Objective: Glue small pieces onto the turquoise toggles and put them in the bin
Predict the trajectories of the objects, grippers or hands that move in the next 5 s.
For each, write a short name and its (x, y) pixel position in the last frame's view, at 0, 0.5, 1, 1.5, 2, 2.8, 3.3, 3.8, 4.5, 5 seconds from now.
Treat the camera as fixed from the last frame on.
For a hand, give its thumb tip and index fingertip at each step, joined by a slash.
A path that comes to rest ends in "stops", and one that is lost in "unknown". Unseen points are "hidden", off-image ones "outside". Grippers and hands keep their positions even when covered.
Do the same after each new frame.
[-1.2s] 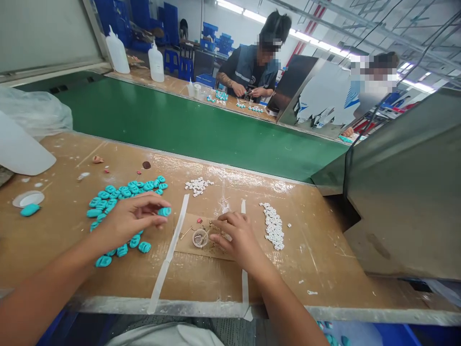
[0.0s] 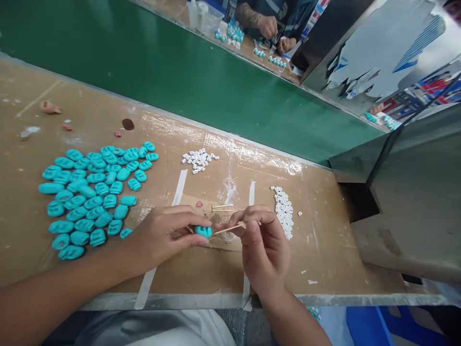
turquoise toggle: (204, 232) (203, 234) (203, 234) (185, 195) (194, 211) (204, 232) (204, 233) (193, 207) (195, 210) (205, 230)
wooden toothpick: (227, 230) (223, 235) (223, 236) (217, 223) (229, 222) (221, 236) (222, 238) (219, 228) (219, 225) (226, 231)
left hand: (210, 235)/(212, 229) (207, 238)/(213, 233) (206, 239)/(214, 233) (194, 199)/(187, 193) (201, 223)/(196, 210) (205, 244)/(211, 234) (204, 244)/(211, 235) (198, 214)/(198, 207) (196, 210)/(201, 208) (200, 230)/(211, 229)
right hand: (252, 223)/(245, 229) (240, 234)/(234, 238) (240, 236)/(233, 239) (231, 216)/(230, 226) (248, 216)/(245, 223) (238, 234)/(232, 239) (238, 236)/(233, 241) (232, 225)/(229, 232) (235, 226)/(230, 228) (248, 230)/(244, 232)

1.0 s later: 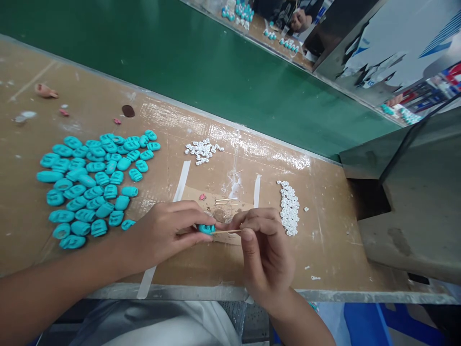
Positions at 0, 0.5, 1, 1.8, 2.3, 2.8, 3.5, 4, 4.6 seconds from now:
turquoise toggle: (207, 229) (187, 187) (197, 204) (207, 227) (208, 228) (197, 200) (198, 203) (208, 224) (209, 226)
wooden toothpick: (228, 232) (222, 217) (235, 216) (227, 231) (227, 233) (225, 223) (223, 220) (232, 226) (230, 226)
left hand: (210, 234)/(218, 227) (197, 191)/(190, 184) (205, 217)/(200, 204) (209, 239)/(215, 228) (208, 239)/(215, 229) (202, 208)/(201, 200) (200, 204)/(205, 201) (204, 224)/(216, 224) (204, 226)/(215, 227)
right hand: (247, 232)/(240, 235) (237, 210)/(236, 220) (256, 211)/(253, 218) (245, 230)/(238, 236) (245, 232)/(239, 237) (238, 220)/(235, 227) (241, 221)/(236, 223) (255, 226)/(251, 228) (250, 228)/(242, 230)

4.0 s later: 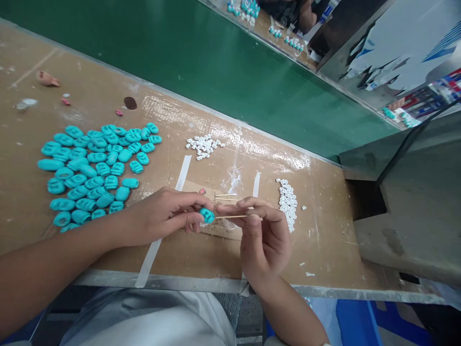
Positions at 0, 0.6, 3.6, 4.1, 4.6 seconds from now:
turquoise toggle: (207, 215) (207, 218) hidden (201, 210) (174, 161)

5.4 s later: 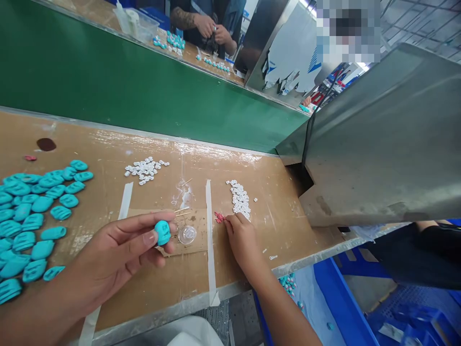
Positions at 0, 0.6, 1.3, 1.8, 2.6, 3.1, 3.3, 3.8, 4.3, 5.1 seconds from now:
turquoise toggle: (163, 233) (171, 261) (175, 257) (168, 271) (163, 299) (162, 306) (159, 313) (160, 284) (155, 290) (200, 200)
small pink piece: hidden (188, 267) (177, 266) hidden hidden hidden hidden (164, 289) hidden hidden
left hand: (164, 235)/(170, 220) (165, 267)/(174, 252) (168, 265)/(178, 250) (169, 283)/(171, 270) (151, 327)/(165, 299) outside/(154, 311) outside/(151, 316) (134, 315)/(163, 273) (138, 310)/(174, 281) unknown
right hand: (229, 219)/(223, 225) (187, 278)/(178, 278) (188, 284)/(168, 271) (178, 283)/(172, 267) (157, 333)/(161, 280) (146, 345)/(148, 292) outside/(143, 301) (137, 320)/(148, 274) (155, 306)/(135, 290) (197, 198)/(198, 200)

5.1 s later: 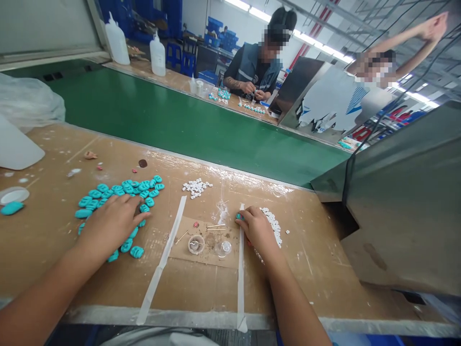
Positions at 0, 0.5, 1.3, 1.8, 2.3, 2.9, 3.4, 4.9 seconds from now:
turquoise toggle: hidden (153, 205) (193, 232) (198, 239) (197, 238) (196, 240) (196, 239) (190, 227)
wooden toothpick: hidden hidden (215, 233) (209, 237) (206, 239) stops
right hand: (239, 215)/(239, 217) (208, 246)/(204, 241) (230, 237)/(225, 237) (221, 241)/(217, 238) (216, 245)/(212, 241) (215, 246)/(209, 241) (215, 246)/(209, 239) (211, 243)/(204, 246)

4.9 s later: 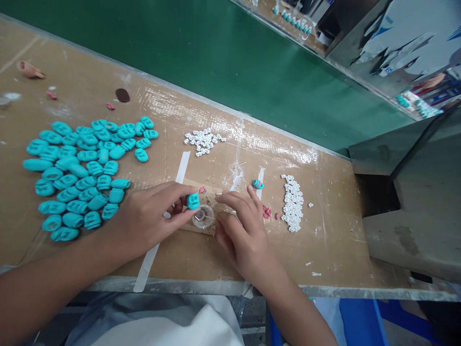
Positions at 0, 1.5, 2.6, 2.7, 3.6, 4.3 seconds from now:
turquoise toggle: (193, 201) (205, 222) (182, 183) (182, 184) (225, 205) (237, 226)
wooden toothpick: (212, 218) (226, 225) (211, 215) (211, 215) hidden hidden
small pink piece: hidden hidden hidden hidden (328, 202) (238, 234)
left hand: (192, 203)/(197, 196) (200, 224)/(211, 216) (187, 181)/(181, 174) (186, 183)/(179, 175) (222, 211)/(230, 195) (223, 223)/(250, 215)
right hand: (223, 223)/(213, 227) (243, 230)/(238, 234) (255, 211)/(249, 207) (275, 207)/(270, 213) (335, 206)/(309, 214) (247, 236)/(240, 236)

